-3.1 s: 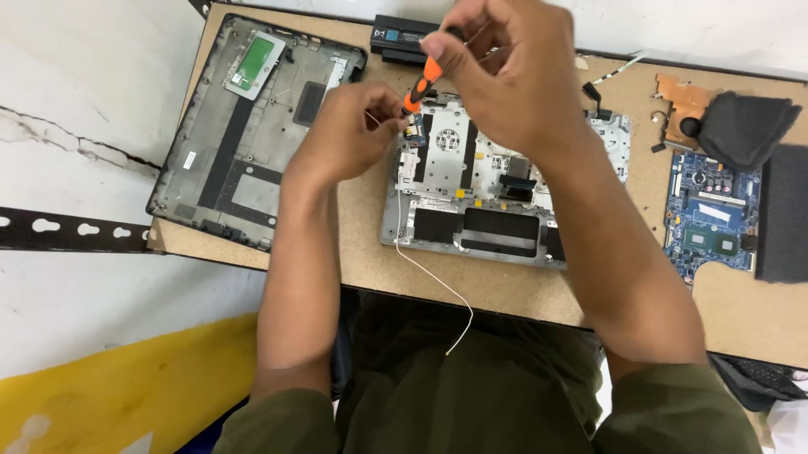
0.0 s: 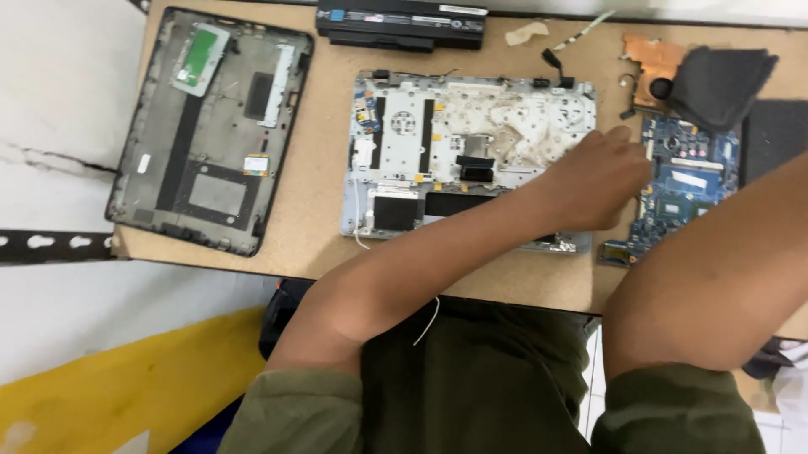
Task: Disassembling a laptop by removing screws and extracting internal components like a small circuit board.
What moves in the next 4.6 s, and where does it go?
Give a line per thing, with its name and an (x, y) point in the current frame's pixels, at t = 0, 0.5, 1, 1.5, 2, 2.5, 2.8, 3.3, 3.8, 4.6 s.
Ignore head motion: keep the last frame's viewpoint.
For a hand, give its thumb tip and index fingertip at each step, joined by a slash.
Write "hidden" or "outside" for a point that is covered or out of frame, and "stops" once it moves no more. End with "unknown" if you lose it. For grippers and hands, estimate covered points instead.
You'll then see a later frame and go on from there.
orange and black screwdriver: hidden hidden outside (418, 23) (413, 42) outside (536, 116) (527, 137) (536, 107) (542, 95)
small blue circuit board: (366, 113) (366, 113) (366, 113) (364, 103) (362, 93) (356, 86) (357, 70) (359, 55) (368, 55) (371, 42)
left hand: (614, 195)/(623, 188) (495, 80)/(498, 75) (351, 67)/(342, 77) (373, 110)/(354, 98) (358, 107)/(348, 90) (361, 93)/(351, 79) (359, 73)/(351, 66) (359, 63)/(352, 50) (368, 67)/(357, 49) (375, 65)/(356, 33)

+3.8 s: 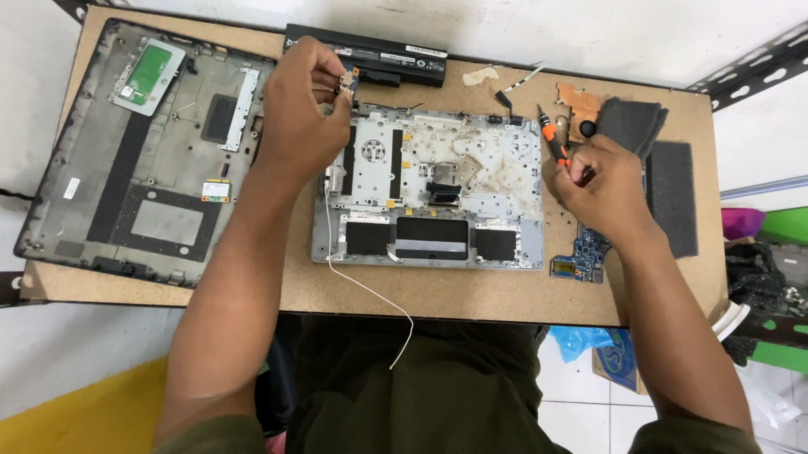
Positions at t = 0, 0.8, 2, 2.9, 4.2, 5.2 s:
small blue circuit board: (348, 83) (352, 72) (437, 136) (457, 149) (443, 142) (440, 145)
dark grey cleaning cloth: (630, 126) (633, 121) (497, 162) (488, 179) (480, 181) (492, 174)
left hand: (348, 94)/(341, 77) (356, 93)/(340, 62) (423, 154)/(441, 117) (442, 166)/(450, 149) (440, 148)/(440, 154) (438, 149)/(433, 155)
right hand: (560, 167)/(580, 190) (616, 119)/(658, 100) (501, 149)/(484, 151) (483, 163)/(472, 166) (490, 168)/(468, 173) (486, 163)/(494, 153)

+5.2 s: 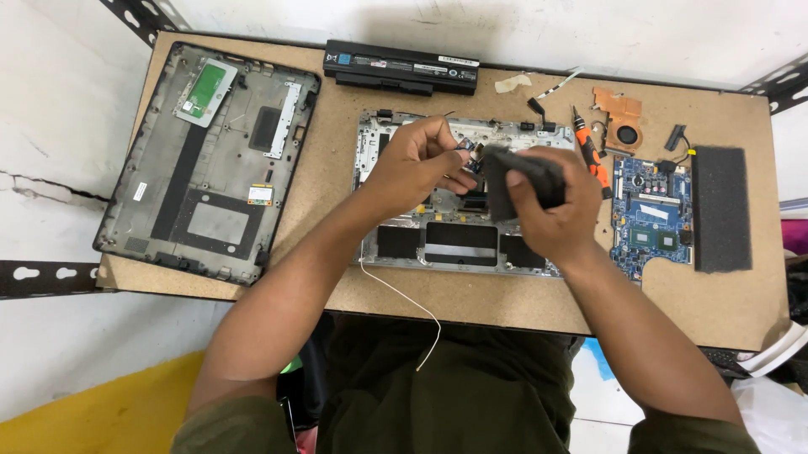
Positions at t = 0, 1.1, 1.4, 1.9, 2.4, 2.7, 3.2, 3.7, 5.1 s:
small blue circuit board: (468, 151) (478, 160) (479, 162) (479, 150) (484, 164) (487, 167) (484, 166) (471, 147) (466, 144)
dark grey cleaning cloth: (520, 180) (524, 180) (521, 182) (539, 165) (522, 183) (520, 182) (523, 180) (538, 172) (522, 175)
left hand: (467, 156)/(461, 161) (471, 164)/(463, 170) (472, 166)/(466, 172) (467, 154)/(460, 155) (473, 172)/(471, 169) (480, 172)/(477, 162) (475, 170)/(484, 159) (462, 152)/(465, 149) (459, 145)/(457, 140)
right hand: (514, 169)/(522, 159) (501, 168)/(512, 165) (502, 169)/(517, 166) (524, 150)/(539, 148) (505, 163)/(506, 168) (502, 167)/(512, 167) (509, 165)/(520, 165) (530, 158)/(529, 148) (514, 174)/(513, 154)

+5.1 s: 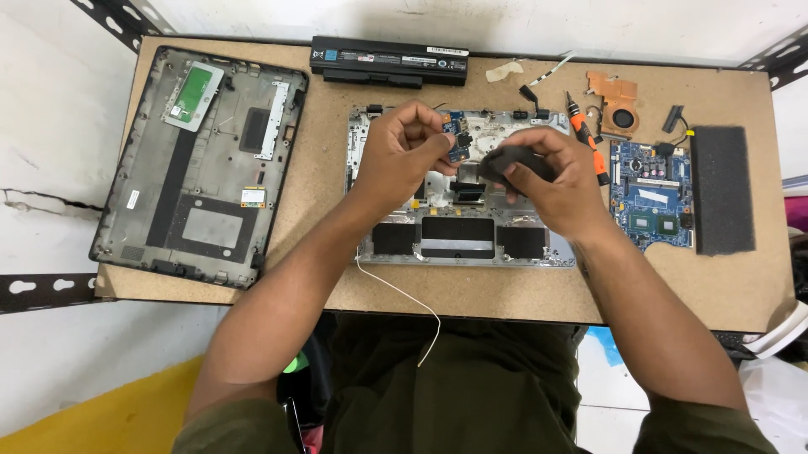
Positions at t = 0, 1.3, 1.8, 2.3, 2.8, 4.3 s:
small blue circuit board: (456, 136) (460, 143) (473, 153) (471, 154) stops
dark grey cleaning cloth: (515, 165) (532, 164) (537, 162) (527, 173) (523, 177) (530, 173)
left hand: (448, 138)/(447, 133) (459, 150)/(444, 156) (469, 162)/(452, 167) (467, 161)/(449, 166) (470, 168)/(454, 172) (471, 167)/(457, 169)
right hand: (506, 165)/(505, 145) (500, 159)/(522, 154) (504, 153)/(526, 154) (494, 165)/(515, 160) (488, 169)/(510, 166) (496, 163)/(517, 159)

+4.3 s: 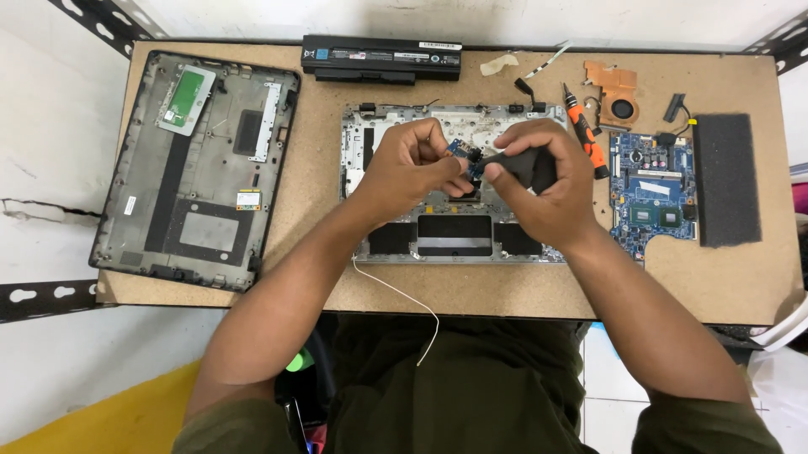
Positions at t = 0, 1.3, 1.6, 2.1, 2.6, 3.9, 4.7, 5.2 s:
small blue circuit board: (466, 158) (471, 162) (470, 159) (474, 166) (475, 172) (461, 167) (459, 159) (467, 165)
dark grey cleaning cloth: (524, 169) (521, 171) (540, 161) (526, 171) (522, 172) (540, 164) (533, 165) (526, 171)
left hand: (464, 165)/(450, 167) (467, 166)/(465, 162) (464, 162)/(464, 153) (461, 168)/(475, 157) (463, 181)/(477, 172) (464, 171)/(477, 153) (460, 164)/(471, 149) (466, 171)/(473, 156)
right hand: (489, 160)/(511, 156) (485, 161)/(505, 158) (501, 148)/(523, 148) (485, 164)/(508, 159) (488, 163)/(509, 162) (506, 150)/(526, 151) (502, 155)/(520, 156) (492, 161)/(510, 162)

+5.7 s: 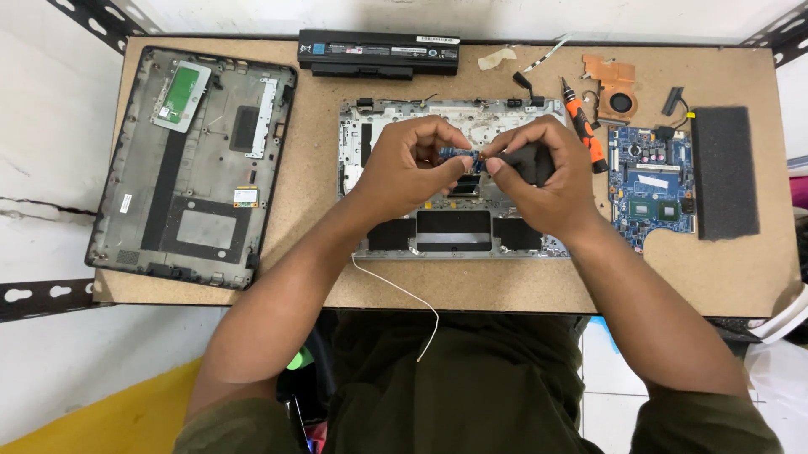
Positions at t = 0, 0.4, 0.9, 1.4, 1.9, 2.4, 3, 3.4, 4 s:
small blue circuit board: (461, 155) (465, 164) (460, 164) (455, 153) (469, 160) (468, 153) (473, 152) stops
dark grey cleaning cloth: (526, 163) (524, 165) (524, 167) (527, 163) (528, 165) (526, 164) (527, 155) (537, 150) (528, 153)

